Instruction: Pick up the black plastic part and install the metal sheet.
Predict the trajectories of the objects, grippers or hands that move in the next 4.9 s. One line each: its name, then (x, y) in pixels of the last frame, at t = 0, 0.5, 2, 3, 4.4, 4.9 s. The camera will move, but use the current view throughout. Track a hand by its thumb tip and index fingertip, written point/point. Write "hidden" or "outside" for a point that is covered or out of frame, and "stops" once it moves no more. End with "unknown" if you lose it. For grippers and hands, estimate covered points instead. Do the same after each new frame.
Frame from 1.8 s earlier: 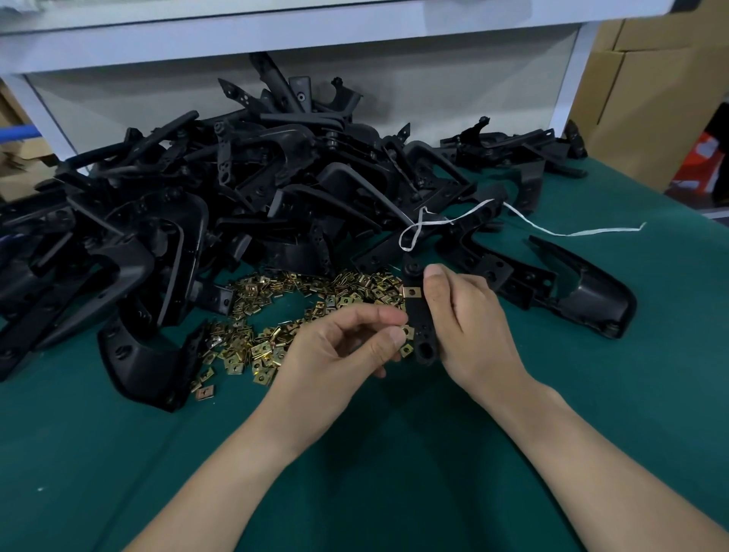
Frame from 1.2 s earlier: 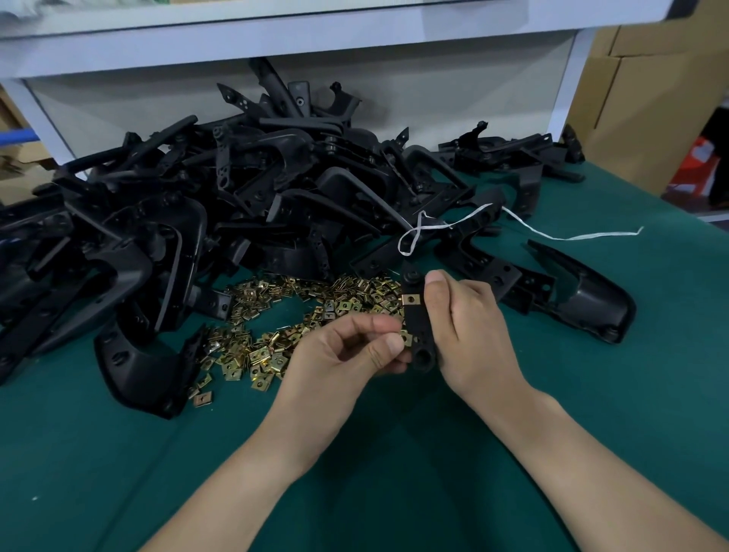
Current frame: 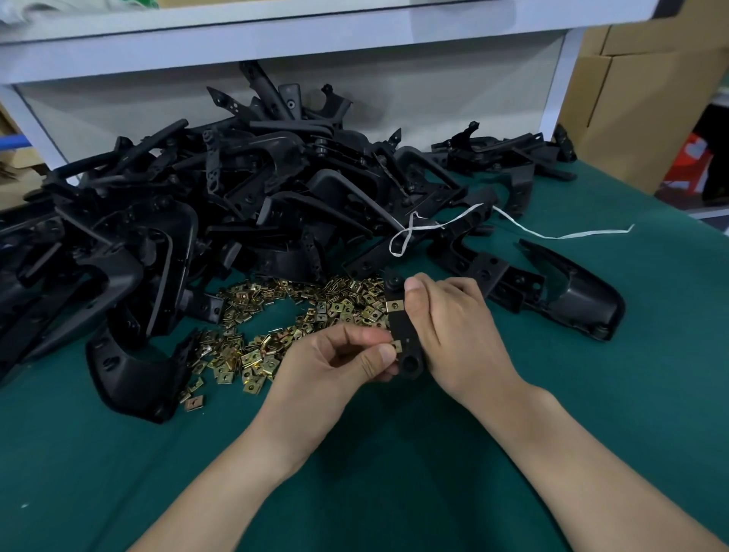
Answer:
black plastic bracket: (403, 327) (396, 335) (404, 331) (400, 331) (397, 337) (393, 342)
left hand: (392, 352)/(396, 337) (388, 365)/(379, 338) (387, 345)/(410, 349) (383, 344)/(400, 370) (385, 349)/(403, 376) (382, 353)/(407, 382)
right hand: (415, 276)/(415, 312) (407, 285)/(409, 308) (418, 285)/(414, 324) (414, 287)/(410, 326) (406, 292)/(409, 338) (392, 295)/(405, 341)

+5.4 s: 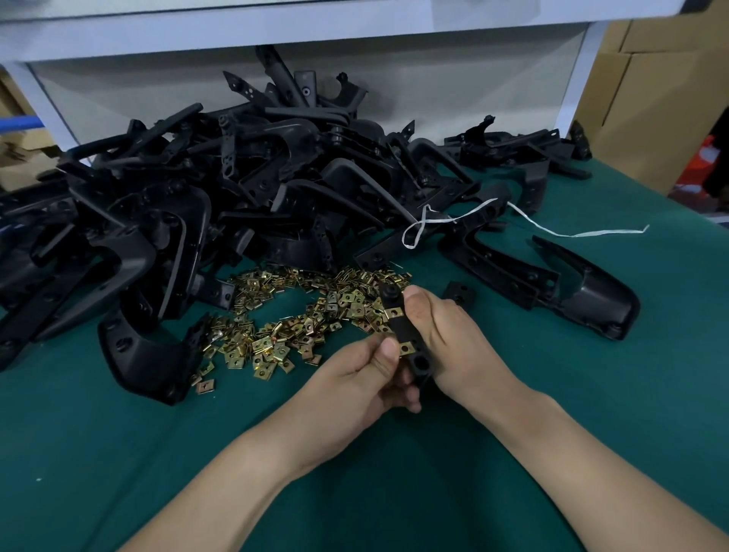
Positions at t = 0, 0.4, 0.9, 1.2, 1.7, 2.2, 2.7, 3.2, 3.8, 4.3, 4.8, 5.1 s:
black plastic bracket: (406, 331) (412, 322) (417, 332) (418, 335) (420, 338) (415, 339) (428, 328) (420, 335) (420, 334) (419, 334) (423, 331) (438, 318)
brass metal clip: (407, 348) (409, 340) (417, 349) (420, 356) (420, 361) (421, 360) (428, 350) (421, 357) (421, 356) (421, 356) (424, 352) (442, 335)
left hand: (402, 336)/(419, 366) (403, 332)/(425, 352) (410, 339)/(432, 366) (409, 348)/(429, 363) (410, 351)/(432, 361) (412, 351)/(435, 362) (411, 345)/(433, 362) (410, 351)/(428, 367) (411, 351)/(431, 367) (415, 348)/(431, 364) (416, 344)/(433, 364) (418, 344)/(447, 355)
right hand: (406, 288)/(416, 332) (421, 272)/(419, 328) (429, 267)/(427, 334) (433, 268)/(438, 334) (431, 271)/(441, 334) (425, 273)/(432, 339) (456, 263)/(444, 334) (448, 270)/(432, 340) (440, 266)/(408, 324) (443, 269)/(410, 326) (452, 265)/(447, 327) (441, 266)/(447, 313)

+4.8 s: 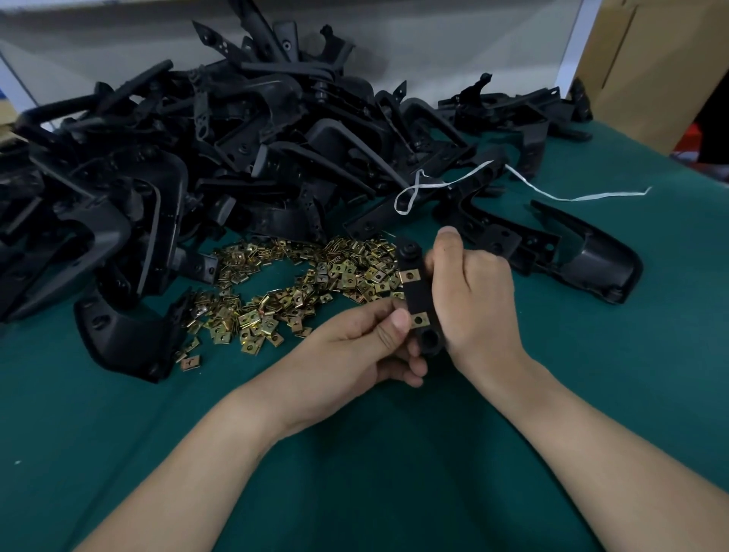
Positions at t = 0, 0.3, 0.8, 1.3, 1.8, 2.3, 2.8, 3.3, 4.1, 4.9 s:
black plastic bracket: (418, 298) (433, 285) (431, 281) (420, 298) (423, 307) (420, 311) (428, 302) (424, 307) (427, 303) (424, 295)
brass metal clip: (419, 320) (438, 302) (433, 291) (424, 316) (424, 332) (424, 335) (431, 324) (426, 331) (428, 325) (426, 314)
left hand: (410, 311)/(428, 333) (412, 311)/(443, 321) (414, 288)/(443, 322) (409, 303)/(443, 328) (411, 315)/(446, 321) (412, 319)/(442, 338) (411, 321)/(442, 325) (414, 323)/(446, 314) (420, 316)/(447, 324) (416, 302)/(437, 326)
right hand: (448, 227)/(443, 294) (436, 229)/(443, 278) (431, 235)/(429, 284) (433, 239)/(424, 291) (449, 234)/(462, 301) (450, 245)/(432, 313) (459, 230)/(445, 298) (455, 239)/(461, 305) (464, 241)/(465, 306) (451, 241)/(455, 296)

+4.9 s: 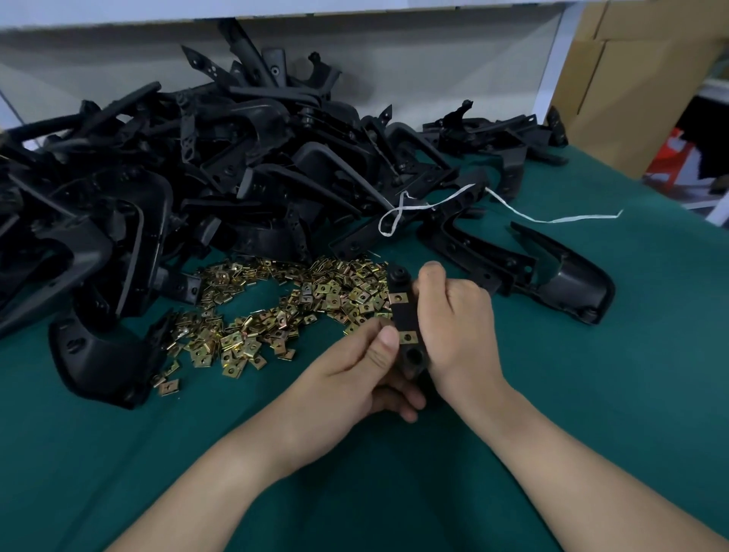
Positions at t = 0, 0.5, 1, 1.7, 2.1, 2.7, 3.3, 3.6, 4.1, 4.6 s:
black plastic bracket: (406, 318) (400, 331) (399, 327) (403, 339) (415, 329) (412, 340) (400, 344) (414, 321) (413, 326) (400, 337)
brass metal clip: (408, 337) (408, 349) (407, 345) (408, 360) (419, 351) (415, 368) (406, 371) (416, 342) (415, 349) (405, 363)
left hand: (398, 326)/(420, 349) (400, 343)/(425, 364) (401, 338)/(428, 361) (403, 349)/(432, 362) (403, 342)/(433, 355) (405, 360)/(435, 363) (399, 361)/(433, 362) (402, 340)/(436, 342) (402, 339)/(432, 340) (382, 314)/(426, 345)
right hand: (432, 265)/(437, 319) (413, 256)/(373, 282) (411, 257)/(374, 278) (427, 275)/(387, 292) (441, 252)/(389, 276) (450, 266)/(399, 267) (429, 273)/(386, 268) (445, 248)/(388, 262) (450, 257)/(391, 265) (425, 264)/(372, 270)

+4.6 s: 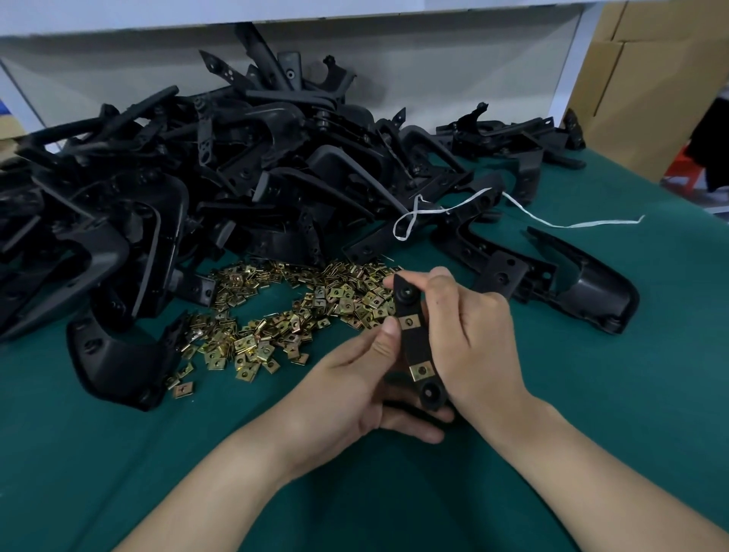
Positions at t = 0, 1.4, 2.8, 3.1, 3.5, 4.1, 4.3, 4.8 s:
black plastic bracket: (417, 345) (428, 288) (385, 279) (404, 270) (402, 277) (421, 351) (546, 451) outside
brass metal clip: (421, 371) (374, 241) (335, 239) (347, 251) (366, 296) (395, 367) (506, 470) outside
left hand: (398, 321)/(443, 353) (361, 248)/(385, 225) (316, 246)/(340, 227) (328, 256)/(314, 190) (352, 265)/(358, 258) (399, 394)/(402, 347) (516, 520)/(513, 432) outside
right hand: (444, 270)/(388, 275) (432, 244)/(381, 258) (405, 246)/(367, 248) (385, 290)/(377, 250) (384, 299)/(377, 262) (432, 386)/(420, 336) (556, 499)/(546, 439) outside

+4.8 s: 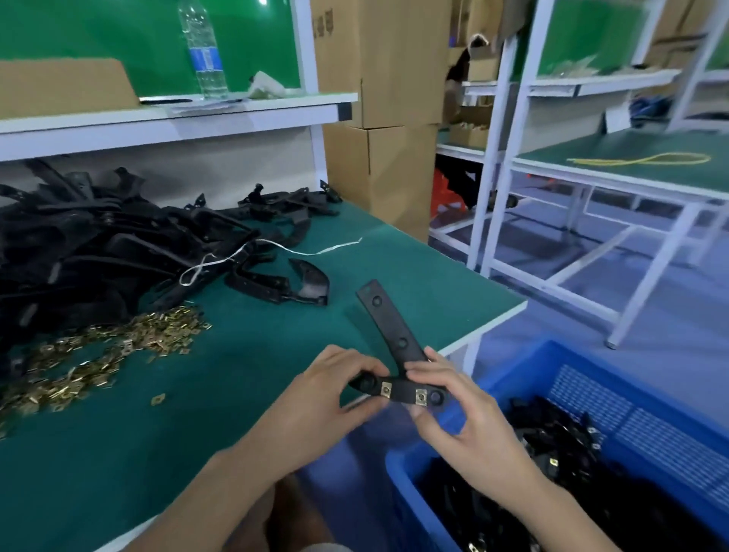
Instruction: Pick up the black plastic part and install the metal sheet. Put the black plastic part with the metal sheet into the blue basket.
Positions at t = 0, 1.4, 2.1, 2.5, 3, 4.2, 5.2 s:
black plastic bracket: hidden hidden (1, 309) outside (222, 316) (220, 344) (175, 363)
left hand: (385, 402)/(388, 377) (84, 385)/(66, 375) (17, 314)/(10, 311) outside (154, 350)/(170, 347) (96, 340)/(98, 346) (127, 328)/(140, 327)
right hand: (411, 409)/(402, 377) (178, 338)/(185, 306) (179, 301)/(177, 281) (175, 282)/(163, 272) (198, 281)/(192, 273) (176, 321)/(169, 330) (134, 333)/(137, 329)

